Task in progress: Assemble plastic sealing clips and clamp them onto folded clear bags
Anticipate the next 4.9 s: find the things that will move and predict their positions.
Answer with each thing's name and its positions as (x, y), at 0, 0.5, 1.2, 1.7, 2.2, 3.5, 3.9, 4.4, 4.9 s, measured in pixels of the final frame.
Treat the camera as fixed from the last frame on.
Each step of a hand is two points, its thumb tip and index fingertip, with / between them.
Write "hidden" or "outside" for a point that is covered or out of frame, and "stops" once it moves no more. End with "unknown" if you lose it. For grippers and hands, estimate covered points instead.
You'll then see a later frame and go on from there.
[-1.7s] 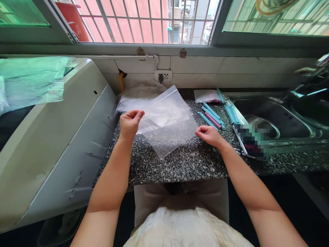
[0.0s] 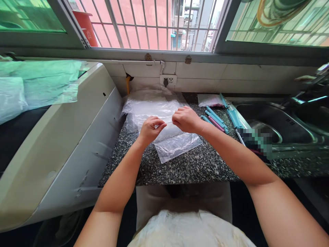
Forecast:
clear plastic zip bag: (176, 139) (177, 138) (187, 112) (183, 118) (181, 126) (182, 147) (182, 149) (183, 154) (182, 150)
left hand: (166, 124)/(165, 127) (164, 122)/(161, 114) (163, 122)/(160, 122) (166, 124)/(164, 125) (162, 124)/(165, 123) (190, 128)/(187, 132) (197, 131)/(195, 135) (196, 134)/(194, 135) (189, 127)/(187, 129)
right hand: (172, 121)/(174, 123) (180, 116)/(181, 119) (207, 102)/(206, 105) (204, 114)/(205, 117) (200, 123)/(201, 124) (198, 129)/(199, 128) (197, 130)/(199, 130) (196, 130)/(198, 128) (199, 129)/(195, 129)

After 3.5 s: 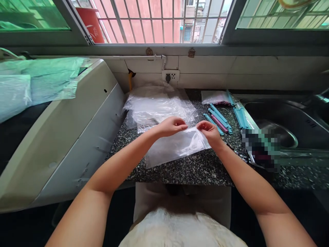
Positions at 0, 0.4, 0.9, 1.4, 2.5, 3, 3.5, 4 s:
clear plastic zip bag: (177, 146) (178, 149) (179, 154) (177, 150) (174, 151) stops
left hand: (187, 127)/(184, 131) (194, 131)/(192, 135) (194, 133)/(191, 135) (187, 126)/(184, 128) (189, 124)/(185, 126) (190, 122)/(185, 127) (181, 119)/(177, 123) (179, 119)/(176, 123)
right hand: (196, 128)/(198, 128) (195, 130)/(197, 130) (193, 129)/(196, 127) (196, 129)/(193, 128) (193, 133)/(195, 134) stops

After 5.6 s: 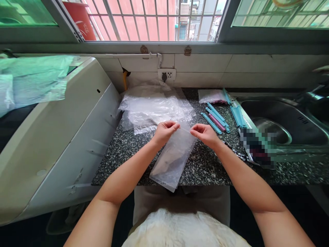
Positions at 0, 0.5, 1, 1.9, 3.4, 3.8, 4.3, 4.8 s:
left hand: (183, 125)/(178, 129) (182, 124)/(178, 128) (182, 125)/(179, 130) (188, 129)/(182, 133) (185, 125)/(179, 128) (187, 128)/(181, 131) (184, 127)/(180, 129) (187, 130)/(182, 131)

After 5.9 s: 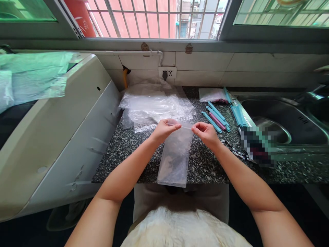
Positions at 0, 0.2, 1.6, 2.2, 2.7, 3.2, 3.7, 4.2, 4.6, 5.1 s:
clear plastic zip bag: (175, 154) (175, 154) (175, 156) (176, 158) (176, 160) (176, 160) (176, 162) (178, 152) (178, 153) (182, 150)
left hand: (184, 125)/(178, 127) (184, 125)/(178, 127) (184, 125)/(178, 128) (184, 126)/(177, 129) (184, 127)/(179, 130) (184, 128)/(179, 130) (186, 130)/(182, 133) (186, 130)/(183, 134) (187, 132)/(184, 137) (188, 132)/(184, 137)

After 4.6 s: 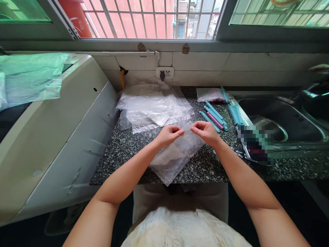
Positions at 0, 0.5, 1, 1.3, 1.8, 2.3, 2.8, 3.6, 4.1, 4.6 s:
clear plastic zip bag: (176, 153) (180, 150) (181, 149) (181, 150) (182, 149) (183, 145) (183, 142) (186, 138) (188, 133) (188, 132)
left hand: (185, 132)/(182, 137) (185, 132)/(182, 137) (184, 132)/(181, 137) (185, 134)/(182, 139) (185, 134)/(183, 139) (184, 134)/(182, 138) (183, 131)/(180, 135) (179, 132)/(177, 135) (178, 131)/(175, 135) (176, 129)/(173, 134)
right hand: (190, 128)/(193, 131) (193, 125)/(196, 128) (195, 125)/(198, 128) (194, 127)/(196, 129) (193, 126)/(198, 129) (197, 123)/(199, 126) (198, 122)/(203, 125) (203, 120)/(207, 124) (207, 115)/(210, 120) (206, 116)/(209, 119)

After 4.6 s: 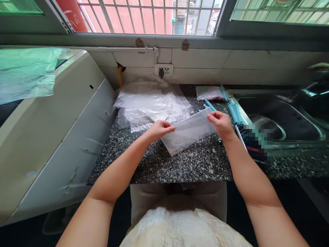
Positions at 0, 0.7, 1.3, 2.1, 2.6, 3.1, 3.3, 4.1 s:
clear plastic zip bag: (188, 131) (189, 127) (191, 124) (176, 152) (170, 164) (171, 154) stops
left hand: (175, 128)/(173, 133) (172, 124)/(170, 129) (170, 122)/(170, 127) (173, 125)/(172, 131) (182, 130)/(176, 135) (175, 121)/(172, 125) stops
right hand: (206, 114)/(209, 118) (208, 113)/(211, 116) (210, 112)/(213, 114) (193, 126)/(197, 130) (181, 135)/(186, 137) (186, 130)/(191, 132) (187, 129)/(192, 132) (183, 131)/(187, 134)

